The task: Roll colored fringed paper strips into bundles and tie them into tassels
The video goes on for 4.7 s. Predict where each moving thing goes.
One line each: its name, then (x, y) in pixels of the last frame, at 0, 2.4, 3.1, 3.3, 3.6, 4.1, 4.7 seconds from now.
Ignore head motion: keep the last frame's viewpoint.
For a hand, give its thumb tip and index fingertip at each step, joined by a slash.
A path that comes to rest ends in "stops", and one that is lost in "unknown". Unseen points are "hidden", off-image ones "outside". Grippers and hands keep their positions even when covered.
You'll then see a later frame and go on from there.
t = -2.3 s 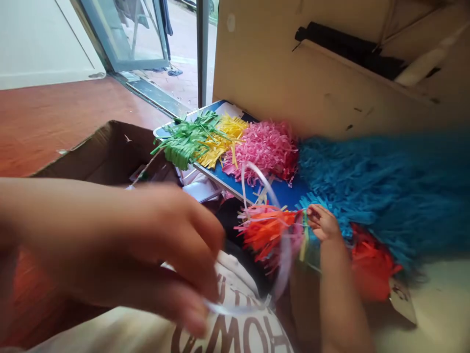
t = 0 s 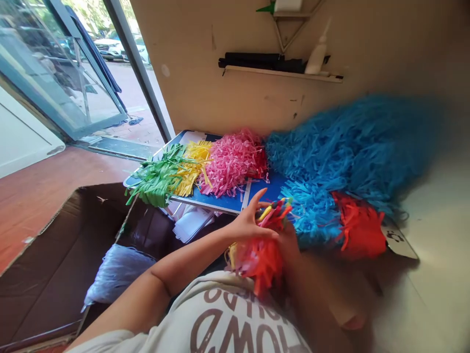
multicolored paper tassel bundle: (261, 247) (223, 225) (238, 250) (229, 229) (229, 222) (205, 202) (216, 212)
thin white ribbon: hidden (223, 211) (239, 242) (224, 222) (229, 223) (236, 225) (227, 225)
left hand: (282, 242)/(270, 192) (229, 220)/(229, 210) (237, 244)/(239, 243) (230, 231)/(232, 217) (228, 226)/(231, 221) (209, 204)/(207, 192) (214, 215)/(219, 200)
right hand: (261, 220)/(260, 216) (237, 242)/(236, 248) (237, 237)/(240, 239) unknown

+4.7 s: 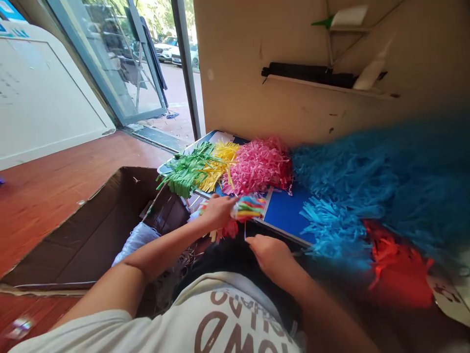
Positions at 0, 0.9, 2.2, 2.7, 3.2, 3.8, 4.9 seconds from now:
multicolored paper tassel bundle: (236, 213) (294, 218) hidden hidden (301, 215) stops
thin white ribbon: (245, 228) (294, 207) hidden hidden hidden (302, 202) (302, 202)
white printed packaging card: (222, 138) (222, 138) hidden (219, 92) (272, 198) (269, 236) (262, 234)
left hand: (233, 215)/(240, 202) (269, 236)/(268, 214) unknown
right hand: (257, 241)/(248, 241) (302, 198)/(310, 193) unknown

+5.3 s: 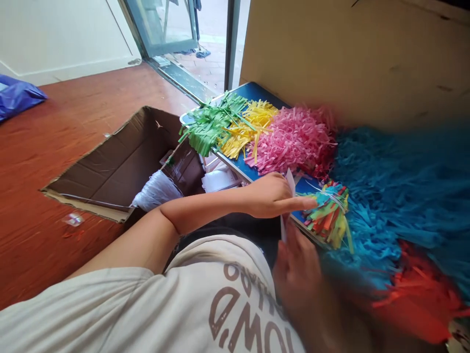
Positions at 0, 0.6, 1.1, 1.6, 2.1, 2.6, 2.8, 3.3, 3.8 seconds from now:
white printed packaging card: (287, 204) (256, 213) (253, 212) (257, 212) (261, 214) (291, 259) (310, 289) (292, 263) (292, 261)
left hand: (313, 208)/(276, 212) (241, 200)/(241, 204) (235, 207)/(243, 210) (240, 209)/(245, 213) (242, 206)/(246, 208) unknown
right hand: (280, 243)/(288, 227) (240, 211)/(247, 201) (241, 226)/(240, 230) (242, 214)/(249, 209) (256, 241)/(254, 249) unknown

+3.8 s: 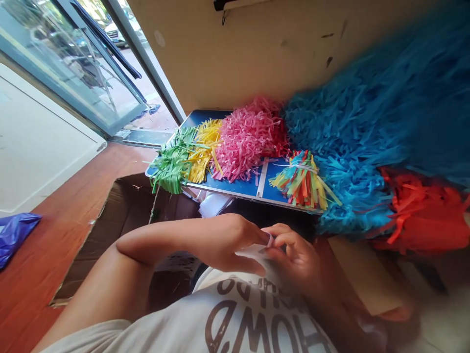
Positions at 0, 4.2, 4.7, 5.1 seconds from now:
white printed packaging card: (257, 251) (259, 214) (261, 197) (259, 195)
left hand: (264, 279)/(265, 265) (234, 236)/(237, 232) (247, 235)/(239, 239) (259, 236)/(257, 229)

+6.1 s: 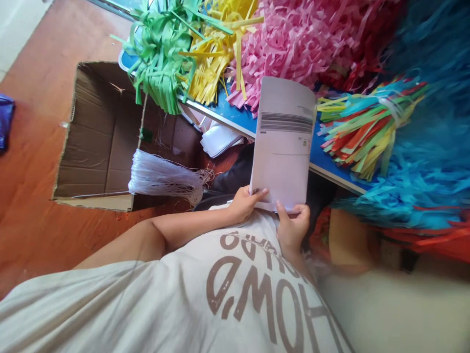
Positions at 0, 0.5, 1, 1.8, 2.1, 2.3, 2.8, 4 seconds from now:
white printed packaging card: (283, 145) (286, 142) (293, 133) (367, 253) (308, 211) (315, 198) (317, 199) (330, 196)
left hand: (271, 190)/(270, 190) (276, 208)/(273, 197) (267, 205)/(264, 197) (345, 207)/(330, 204) (367, 164)/(370, 162) (369, 164)/(374, 130) (370, 187)/(378, 155) (357, 166)/(343, 164)
right hand: (278, 202)/(292, 210) (282, 202)/(298, 209) (297, 210)/(296, 205) (394, 277)/(435, 251) (414, 172)/(384, 167) (400, 173)/(383, 170) (395, 184)/(387, 180) (401, 183)/(385, 180)

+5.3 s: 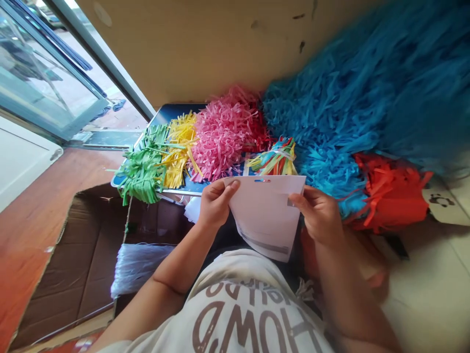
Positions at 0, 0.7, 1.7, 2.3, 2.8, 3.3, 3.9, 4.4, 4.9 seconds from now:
white printed packaging card: (266, 213) (288, 222) (319, 247) (376, 317) (343, 275) (336, 275) (318, 243) (321, 213) (323, 210)
brown cardboard piece: (317, 254) (317, 254) hidden (365, 270) (319, 234) (315, 232) (305, 232) (312, 205) (311, 207)
left hand: (238, 182)/(239, 186) (270, 197)/(266, 198) (289, 221)/(292, 228) (339, 271)/(343, 274) (313, 251)/(320, 254) (310, 250)/(313, 252) (293, 219)/(283, 228) (287, 210)/(286, 215) (289, 210)/(290, 215)
right hand: (289, 194)/(284, 193) (305, 198)/(299, 204) unknown

